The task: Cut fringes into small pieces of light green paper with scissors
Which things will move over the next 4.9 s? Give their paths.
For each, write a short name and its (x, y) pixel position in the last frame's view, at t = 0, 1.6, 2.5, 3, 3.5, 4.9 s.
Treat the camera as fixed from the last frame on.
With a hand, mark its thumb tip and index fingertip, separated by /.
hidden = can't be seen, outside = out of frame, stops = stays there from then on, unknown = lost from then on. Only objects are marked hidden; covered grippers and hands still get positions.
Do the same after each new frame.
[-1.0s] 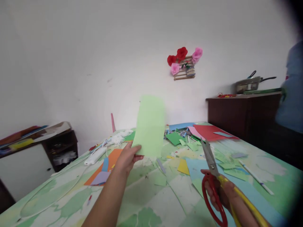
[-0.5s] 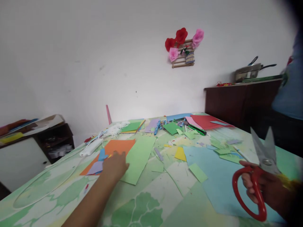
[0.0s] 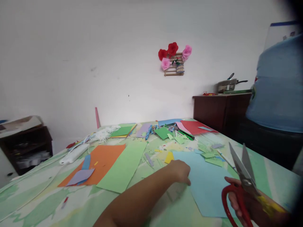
scissors with red and yellow handles: (250, 188) (176, 138) (174, 146) (167, 144) (167, 138) (187, 151)
small light green paper piece: hidden (149, 140) (138, 141) (133, 135) (153, 144) (157, 140)
left hand: (191, 189)/(188, 180) (156, 130)/(158, 140) (147, 142)/(152, 149) (141, 141)/(141, 143) (158, 149)/(154, 148) (165, 137)/(164, 153)
right hand: (236, 180)/(217, 181) (167, 144)/(167, 127) (170, 162)/(169, 133) (162, 154)/(161, 135) (156, 143)/(160, 131) (172, 157)/(179, 147)

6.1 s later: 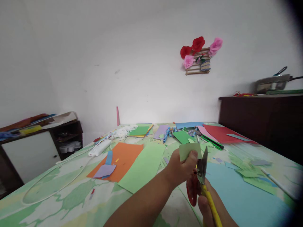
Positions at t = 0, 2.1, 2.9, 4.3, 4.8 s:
scissors with red and yellow handles: (202, 184) hidden (207, 190) stops
small light green paper piece: (190, 151) (190, 154) (195, 156) stops
left hand: (194, 150)/(195, 161) (199, 157)/(197, 168) (202, 158)/(201, 170) stops

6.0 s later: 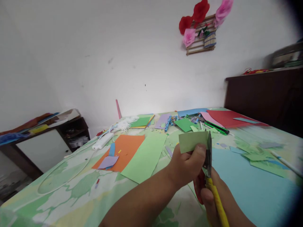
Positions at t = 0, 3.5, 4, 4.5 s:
right hand: (203, 188)/(191, 168) (198, 179)/(193, 161) (205, 180)/(193, 160) (207, 182)/(194, 161)

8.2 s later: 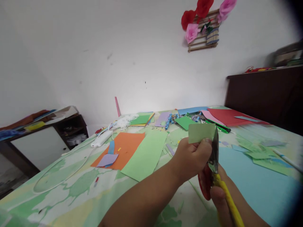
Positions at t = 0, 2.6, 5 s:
small light green paper piece: (201, 132) (206, 136) (208, 136)
left hand: (207, 140)/(204, 155) (211, 144)/(205, 157) (213, 145)/(213, 163)
right hand: (215, 191)/(199, 157) (213, 188)/(200, 173) (205, 190)/(202, 167)

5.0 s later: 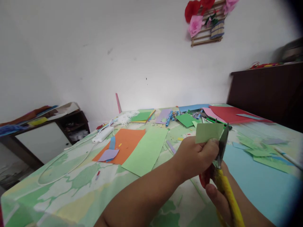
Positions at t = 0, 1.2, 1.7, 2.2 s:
left hand: (214, 141)/(214, 159) (215, 143)/(209, 155) (210, 140)/(205, 153) (210, 140)/(207, 154)

